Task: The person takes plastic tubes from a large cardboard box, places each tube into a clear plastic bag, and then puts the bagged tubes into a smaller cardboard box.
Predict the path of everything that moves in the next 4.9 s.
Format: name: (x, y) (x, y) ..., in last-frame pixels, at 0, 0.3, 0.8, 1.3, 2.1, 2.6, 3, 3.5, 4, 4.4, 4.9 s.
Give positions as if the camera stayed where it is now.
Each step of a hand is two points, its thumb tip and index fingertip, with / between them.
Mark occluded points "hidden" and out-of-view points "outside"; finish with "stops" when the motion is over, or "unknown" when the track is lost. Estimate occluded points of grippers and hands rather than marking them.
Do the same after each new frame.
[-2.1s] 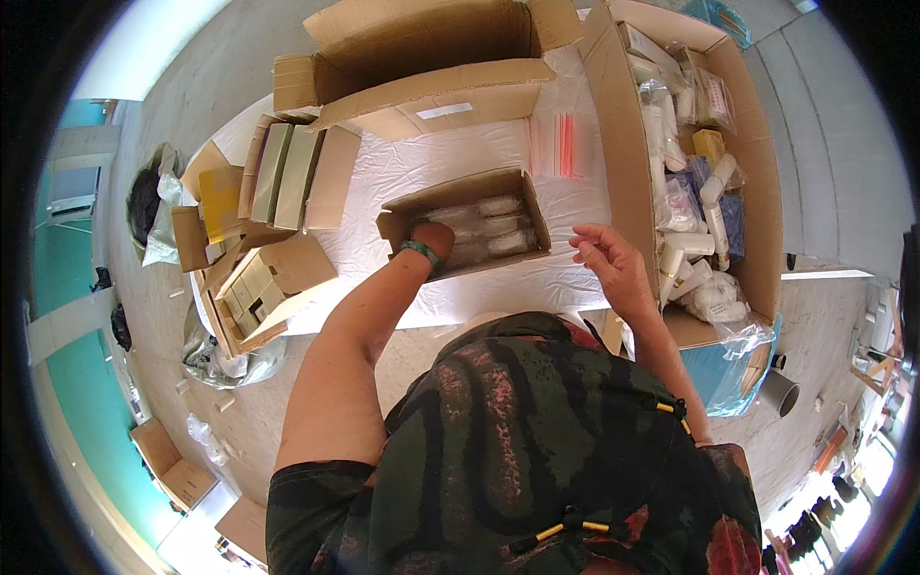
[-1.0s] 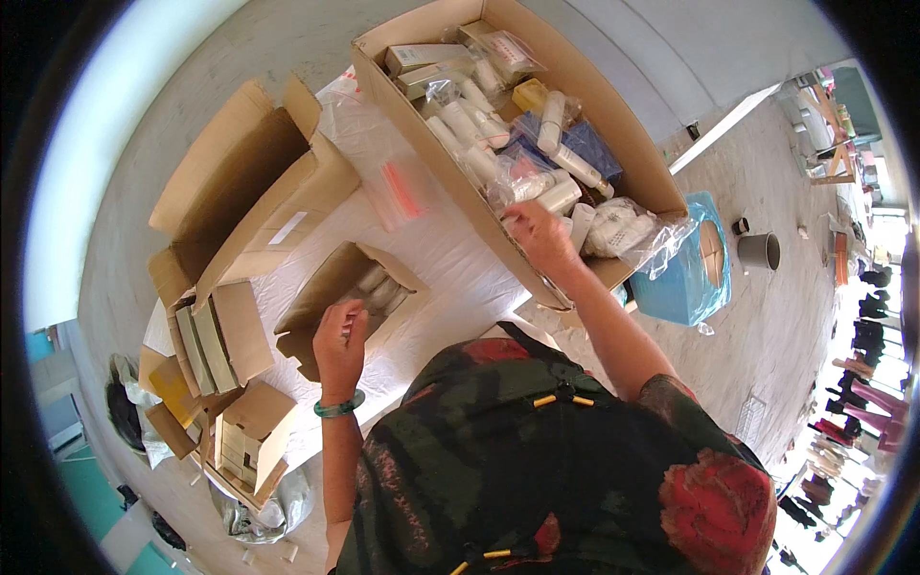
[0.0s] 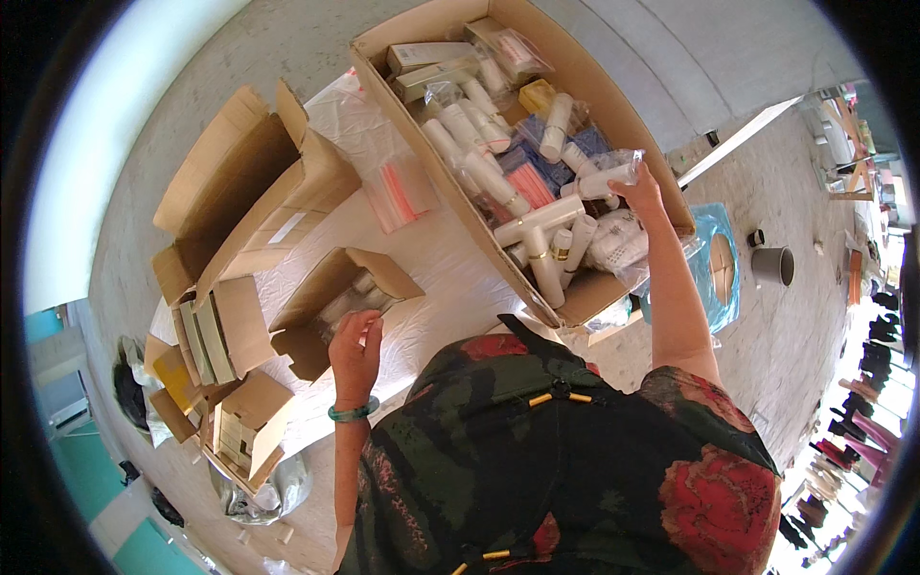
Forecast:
clear zip bag with red seal: hidden hidden hidden hidden (444, 98) (436, 117) (463, 158) (503, 177) (564, 127) (455, 244) (395, 339)
white tube in clear wrapping: (604, 180) (602, 192) (611, 203) stops
left hand: (378, 323)/(376, 316) (376, 321)/(374, 314) (374, 326)/(373, 320) (374, 330)/(372, 327) (382, 333)/(379, 329) (383, 342)/(381, 338) (384, 333)/(381, 329) (370, 340)/(367, 335) (359, 342)/(355, 330) (400, 355)/(384, 308) (392, 365)/(387, 326)
right hand: (608, 183)/(631, 158) (595, 166)/(604, 132) (560, 244)/(547, 222) (484, 198)/(494, 173) (454, 142)/(448, 113) (436, 150)/(429, 132) (468, 174)/(457, 156) (534, 162)/(531, 157) (637, 135)/(631, 125) (499, 240)/(476, 238) (435, 329)/(434, 334)

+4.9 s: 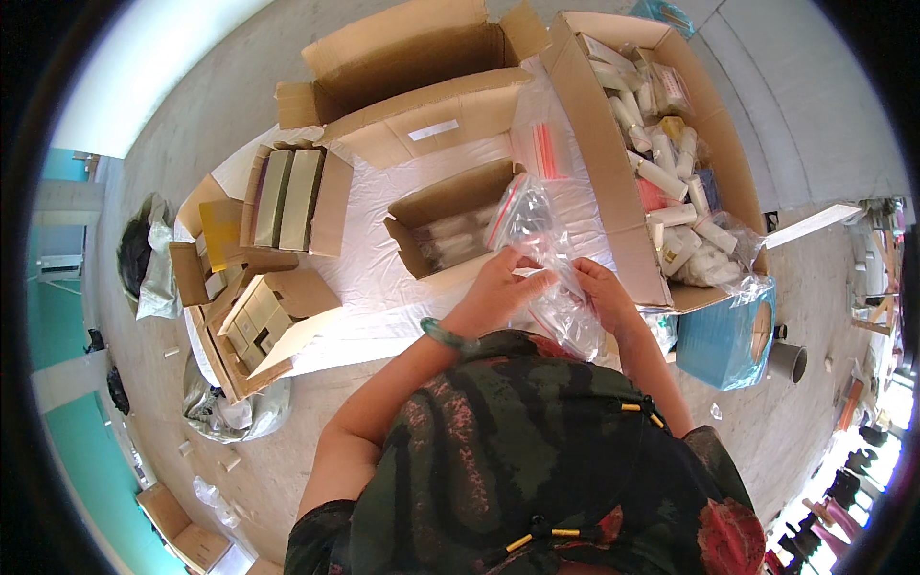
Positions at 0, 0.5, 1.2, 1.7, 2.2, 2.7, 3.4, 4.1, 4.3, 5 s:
small cardboard box of bagged tubes: (453, 220) (453, 220) (453, 220) (453, 220) (460, 224) (363, 198) (387, 209) stops
clear zip bag with red seal: (543, 259) (518, 255) (547, 219) (586, 239) (551, 252) (455, 233) (511, 227) (574, 213) (565, 213) (578, 209)
white tube with gold band: hidden hidden (627, 154) (627, 154) (627, 154) (627, 154) (627, 154) (627, 154) (618, 131) (679, 114)
left hand: (545, 276)/(545, 242) (465, 200)/(472, 188) (500, 203)/(510, 195) (540, 262)/(544, 266) (473, 266)/(476, 261) (373, 233)/(379, 231) (449, 227)/(454, 225) (524, 206)/(529, 206) (517, 220)/(521, 217) (526, 181)/(535, 173)
right hand: (570, 270)/(563, 275) (543, 293)/(541, 295) (616, 232)/(616, 210) (586, 212)/(589, 180) (657, 200)/(660, 183) (636, 203)/(635, 186) (611, 190)/(612, 188) (610, 166)/(606, 165) (604, 154)/(600, 156) (646, 180)/(629, 152)

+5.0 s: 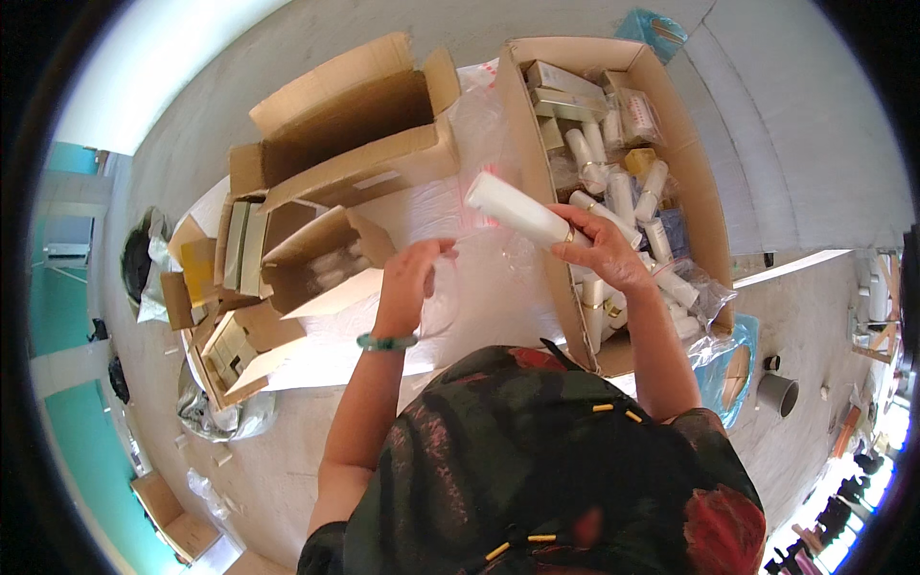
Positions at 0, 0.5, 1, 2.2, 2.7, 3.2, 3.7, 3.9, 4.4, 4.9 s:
clear zip bag with red seal: (482, 280) (468, 326) (456, 378) (453, 307) (464, 317) (463, 301) (461, 303) (459, 313) (446, 299) (468, 283)
white tube with gold band: (523, 211) (449, 309) (381, 400) (372, 363) (427, 321) (423, 292) (411, 299) (392, 320) (361, 357) (424, 354)
left hand: (428, 254)/(445, 239) (429, 265)/(460, 264) (444, 313)/(466, 293) (422, 264)/(416, 236) (449, 274)/(454, 256) (431, 278)/(432, 258) (436, 292)/(439, 273) (435, 305)/(440, 277) (431, 304)/(449, 269) (447, 282)/(454, 250)
right hand: (558, 249)/(549, 213) (555, 261)/(538, 207) (549, 228)/(551, 230) (490, 303)/(491, 248) (473, 297)/(457, 261) (476, 319)/(475, 282) (480, 309)/(486, 301) (479, 319)/(483, 312) (495, 319)/(500, 260) (536, 300)/(532, 297)

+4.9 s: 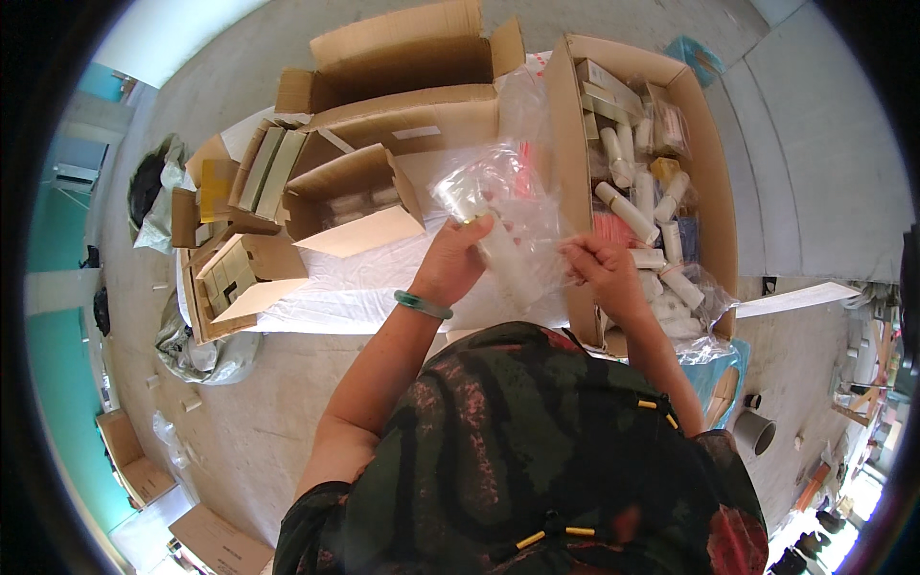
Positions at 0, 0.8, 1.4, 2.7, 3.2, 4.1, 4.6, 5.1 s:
small cardboard box of bagged tubes: (352, 200) (352, 200) (352, 200) (300, 265) (271, 273) stops
long open cardboard box with white label: (402, 81) (402, 81) (402, 81) (402, 81) (404, 69) (433, 133) (418, 196) (426, 249)
clear zip bag with red seal: (503, 227) (520, 228) (534, 232) (529, 236) (562, 249) (652, 232) (645, 221) (655, 212)
white tube with gold band: (489, 237) (493, 236) (513, 233) (508, 240) (541, 249) (633, 232) (623, 222) (631, 221)
left hand: (486, 218)/(494, 194) (511, 243)/(511, 213) (454, 246)/(428, 189) (327, 281)/(307, 265) (376, 119)/(377, 89) (358, 155)/(382, 124) (367, 271)/(390, 233) (443, 331)/(428, 278)
right hand: (565, 255)/(560, 254) (551, 221)/(543, 201) (543, 205)/(532, 214) (538, 210)/(525, 220) (575, 227)/(561, 235) (675, 222)/(666, 214) (664, 205)/(655, 202) (677, 188)/(658, 194)

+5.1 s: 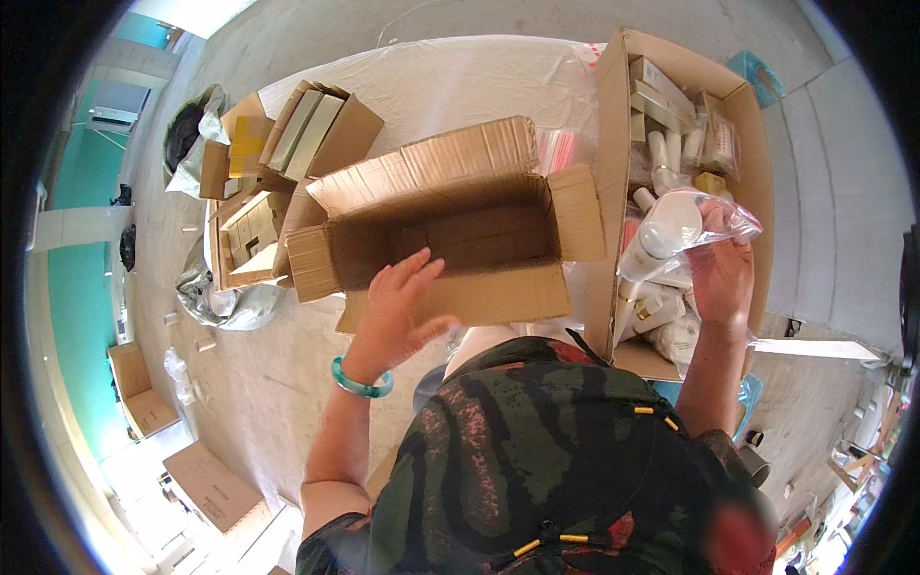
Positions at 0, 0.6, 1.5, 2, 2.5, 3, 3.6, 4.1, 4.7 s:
clear zip bag with red seal: (687, 233) (451, 189) (347, 168) (418, 187) (397, 227) (402, 223) (392, 207) hidden hidden
white tube with gold band: (660, 237) (422, 203) (339, 209) (405, 217) (391, 226) (399, 225) (392, 208) hidden hidden
left hand: (448, 319)/(439, 263) (448, 196)/(436, 140) (272, 186)/(300, 160) (330, 198)/(354, 180) (327, 203)/(341, 197) (340, 238)/(334, 205) (341, 219)/(341, 186) (410, 222)/(414, 218) (389, 231)/(395, 226)
right hand: (715, 211)/(693, 213) (481, 175)/(474, 157) (467, 204)/(489, 148) (483, 193)/(467, 200) (461, 251)/(449, 227) (480, 208)/(477, 200) (471, 205)/(464, 206) (496, 237)/(497, 227) (496, 266)/(494, 242)

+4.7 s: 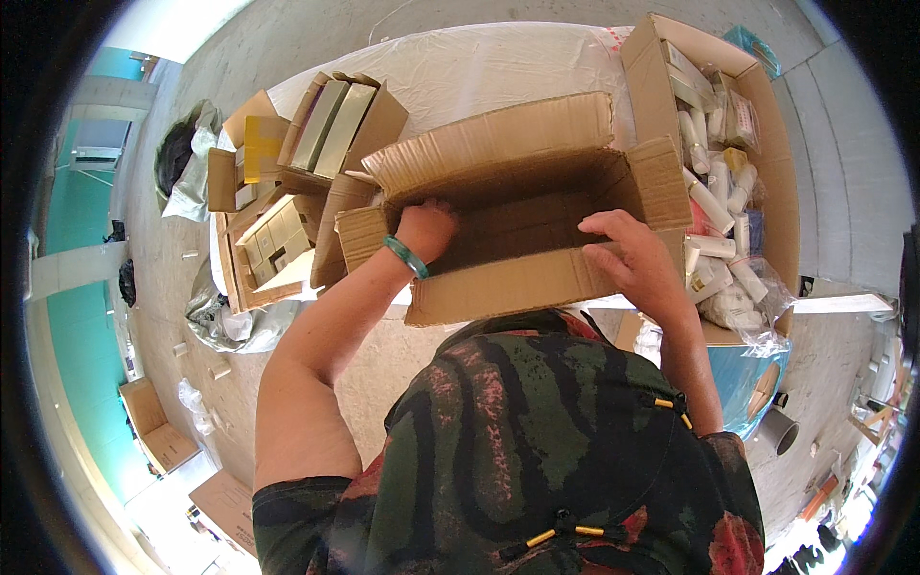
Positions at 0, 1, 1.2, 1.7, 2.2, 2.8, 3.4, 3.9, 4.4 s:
white tube with gold band: (707, 203) (707, 203) (707, 203) (707, 203) (707, 203) (696, 196) (703, 212) (689, 291) (647, 277)
left hand: (442, 225)/(446, 219) (449, 259)/(452, 232) (450, 256)/(449, 237) (466, 261)/(447, 254) (451, 259)/(444, 239) (485, 239)/(482, 215) (732, 236)/(726, 213) (709, 296)/(691, 291) (685, 298)/(668, 280)
right hand: (596, 250)/(592, 226) (728, 219)/(725, 203) (724, 227)/(720, 212) (715, 222)/(710, 210) (753, 223)/(754, 215) (703, 220)/(715, 206) (745, 282)/(698, 247) (768, 280)/(736, 220) (700, 245)/(699, 219)

